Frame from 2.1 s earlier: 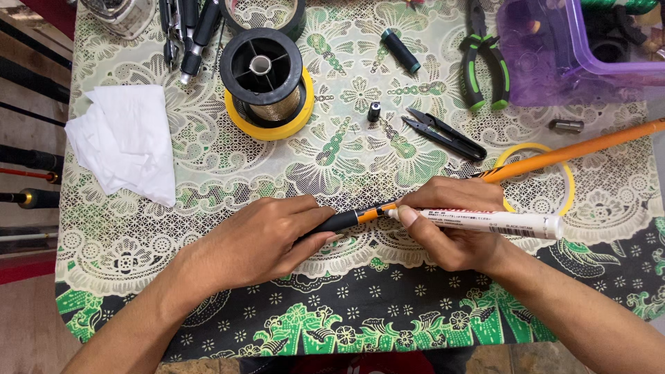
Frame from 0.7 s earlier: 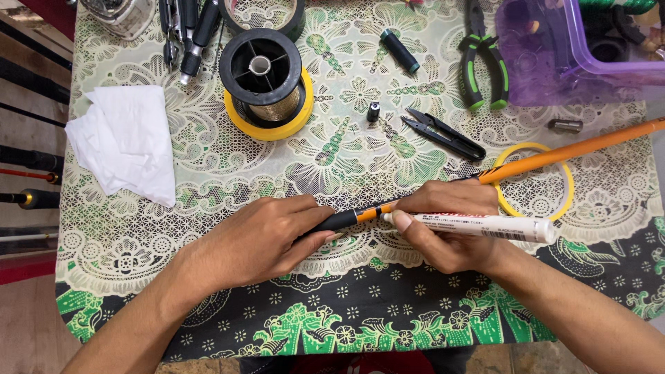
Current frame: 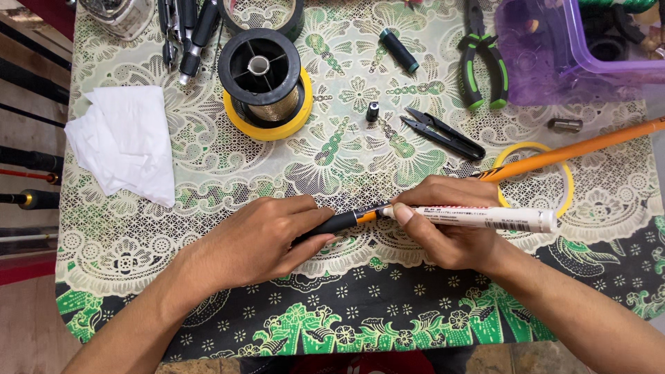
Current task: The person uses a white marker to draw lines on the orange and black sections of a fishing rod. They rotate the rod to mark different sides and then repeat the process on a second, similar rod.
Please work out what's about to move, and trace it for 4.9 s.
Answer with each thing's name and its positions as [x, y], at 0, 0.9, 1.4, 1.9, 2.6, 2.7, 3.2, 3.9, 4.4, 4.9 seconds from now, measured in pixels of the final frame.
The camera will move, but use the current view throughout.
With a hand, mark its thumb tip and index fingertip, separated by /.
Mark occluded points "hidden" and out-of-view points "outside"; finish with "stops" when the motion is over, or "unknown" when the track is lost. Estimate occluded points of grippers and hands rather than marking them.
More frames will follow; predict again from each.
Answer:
white Snowman marker: [468, 217] [499, 214] [484, 210] [476, 213] [475, 217] [474, 215] [473, 216] [471, 221] [495, 216] [472, 226]
left hand: [325, 237]/[333, 221] [321, 236]/[330, 215] [313, 231]/[327, 210] [321, 221]/[321, 205] [321, 221]/[321, 205] [318, 223]/[320, 205] [322, 225]/[322, 207] [324, 231]/[325, 209] [317, 222]/[319, 206] [319, 221]/[317, 207]
right hand: [401, 205]/[388, 204] [420, 206]/[404, 205] [406, 202]/[396, 196] [407, 200]/[400, 199] [403, 205]/[399, 206] [405, 202]/[398, 203] [404, 202]/[398, 203] [400, 210]/[398, 215] [419, 204]/[411, 197] [400, 203]/[397, 198]

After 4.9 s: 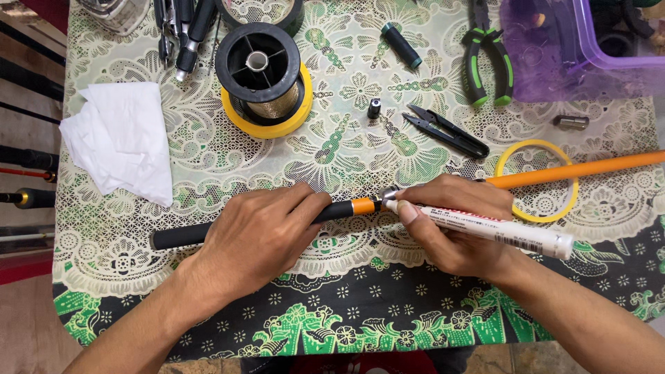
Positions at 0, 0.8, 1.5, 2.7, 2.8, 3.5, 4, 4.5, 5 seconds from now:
orange and black telescopic fishing rod: [501, 182] [505, 178] [511, 166] outside outside outside [412, 193] [321, 291] [285, 267]
white Snowman marker: [476, 226] [498, 220] [614, 230] outside outside outside outside [622, 228] [572, 203]
left hand: [319, 221]/[317, 207] [327, 224]/[319, 208] [330, 238]/[337, 215] [517, 363]/[516, 278] [555, 359]/[560, 268] outside outside [317, 340]/[283, 270] [261, 275]/[259, 256]
right hand: [402, 203]/[399, 198] [419, 203]/[411, 196] [588, 198]/[605, 149] outside/[618, 315] outside/[610, 326] [663, 287]/outside [632, 262]/outside [550, 247]/[605, 220] [516, 208]/[542, 169]

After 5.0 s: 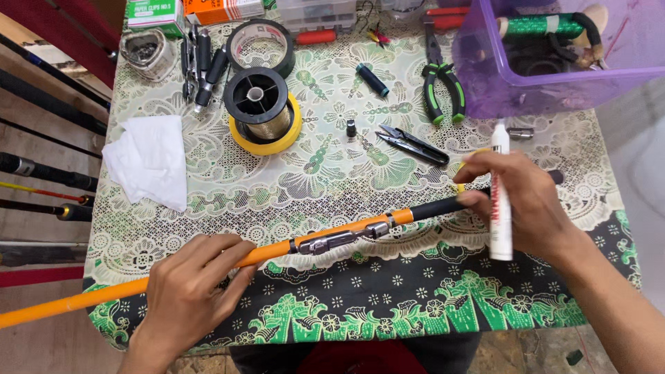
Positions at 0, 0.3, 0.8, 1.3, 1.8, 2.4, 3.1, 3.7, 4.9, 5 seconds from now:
orange and black telescopic fishing rod: [272, 250] [275, 246] [280, 242] stops
white Snowman marker: [501, 190] [504, 195] [482, 212] [472, 224] [474, 223] [470, 226] [470, 224] [468, 224] [467, 219] [467, 219]
left hand: [255, 263]/[252, 245] [260, 253]/[256, 240] [258, 243]/[255, 238] [261, 245]/[256, 243] [264, 245]/[257, 242] [263, 246]/[257, 243] [268, 248]/[259, 244] stops
right hand: [461, 199]/[475, 165] [496, 189]/[447, 158] [420, 212]/[412, 203] [411, 216]/[410, 211] [412, 215]/[411, 214] [410, 212]/[410, 213] [412, 210]/[406, 208] [412, 210]/[408, 209] [408, 209]/[406, 215] [410, 206]/[406, 208]

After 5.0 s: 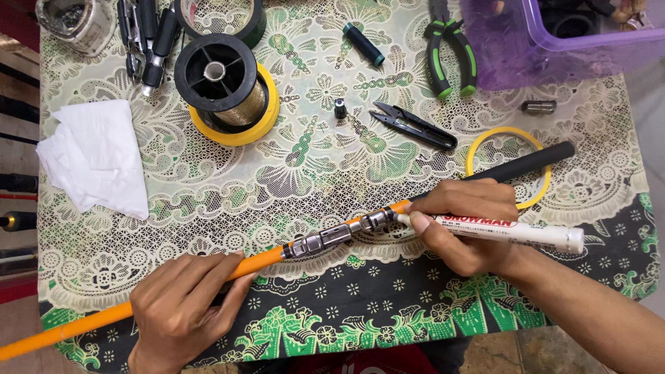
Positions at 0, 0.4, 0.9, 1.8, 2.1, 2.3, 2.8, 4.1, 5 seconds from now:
orange and black telescopic fishing rod: [266, 258] [266, 258] [267, 257] [260, 260] [259, 265] [257, 269] [260, 271] [300, 269] hidden
white Snowman marker: [488, 230] [487, 229] [490, 227] [504, 220] [489, 204] [485, 217] [489, 218] outside outside
left hand: [253, 267]/[239, 261] [255, 269]/[240, 261] [252, 267]/[239, 259] [240, 262]/[228, 260] [239, 259]/[224, 263] [245, 259]/[221, 264] [243, 261]/[217, 273] unknown
right hand: [416, 213]/[410, 214] [415, 214]/[412, 219] [418, 211]/[409, 209] [446, 186]/[436, 159] [439, 178]/[439, 165] [420, 237]/[430, 184] [452, 228]/[452, 197] [577, 332]/[623, 329] outside

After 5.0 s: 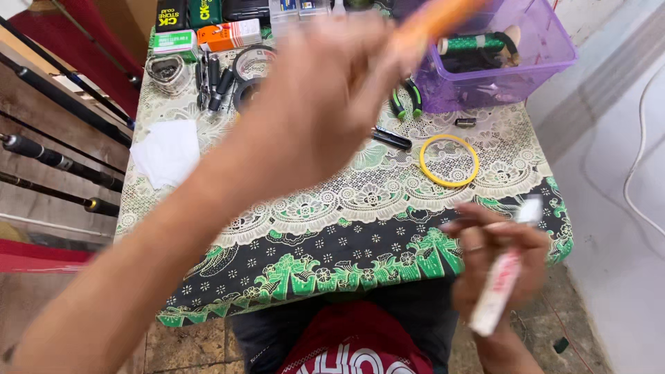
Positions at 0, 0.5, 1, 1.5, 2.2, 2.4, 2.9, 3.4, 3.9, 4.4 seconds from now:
orange and black telescopic fishing rod: [416, 33] [208, 275] [172, 304] [151, 273] [166, 232] [168, 223] [179, 213] [179, 220] [181, 230] [186, 231]
white Snowman marker: [506, 265] [520, 210] [470, 215] [473, 208] [496, 155] [495, 155] [492, 158] stops
left hand: [409, 53]/[383, 105] [330, 241]/[333, 217] [318, 254]/[311, 218] [297, 248]/[297, 219] [267, 219]/[252, 222] [267, 213]/[255, 209] [267, 213]/[258, 202] [273, 216]/[261, 204] [270, 224]/[258, 215] [339, 199]/[359, 182]
right hand: [469, 229]/[498, 236] [489, 178]/[506, 176] [437, 192]/[447, 194] [434, 191]/[447, 187] [460, 153]/[472, 143] [463, 152]/[473, 144] [463, 159]/[469, 149] [463, 156]/[468, 147] [457, 158]/[464, 150] [457, 158]/[464, 149]

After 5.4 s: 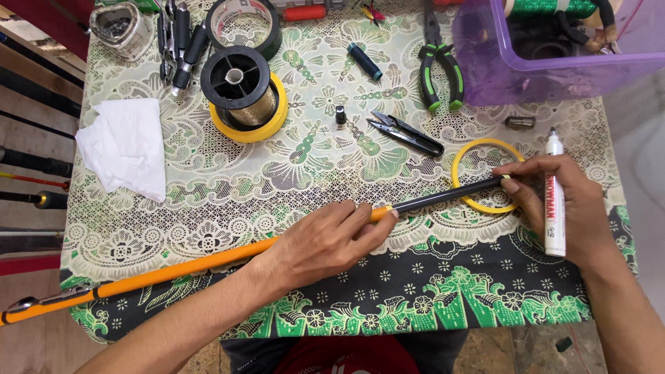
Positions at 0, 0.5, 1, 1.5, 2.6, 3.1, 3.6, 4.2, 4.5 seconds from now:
orange and black telescopic fishing rod: [137, 282] [135, 282] [136, 281] [134, 276] [121, 275] [123, 273] [127, 266] stops
white Snowman marker: [555, 193] [571, 193] [519, 226] [471, 189] [511, 145] [463, 172] [457, 188] stops
left hand: [376, 221]/[390, 215] [375, 225]/[366, 212] [377, 225]/[364, 214] [366, 222]/[362, 209] [353, 218]/[357, 193] [359, 220]/[356, 197] [354, 216]/[355, 198] stops
right hand: [507, 182]/[518, 171] [525, 173]/[541, 154] [473, 208]/[432, 194] [406, 206]/[395, 196] [448, 165]/[434, 164] [396, 188]/[387, 183] [391, 192]/[386, 193] stops

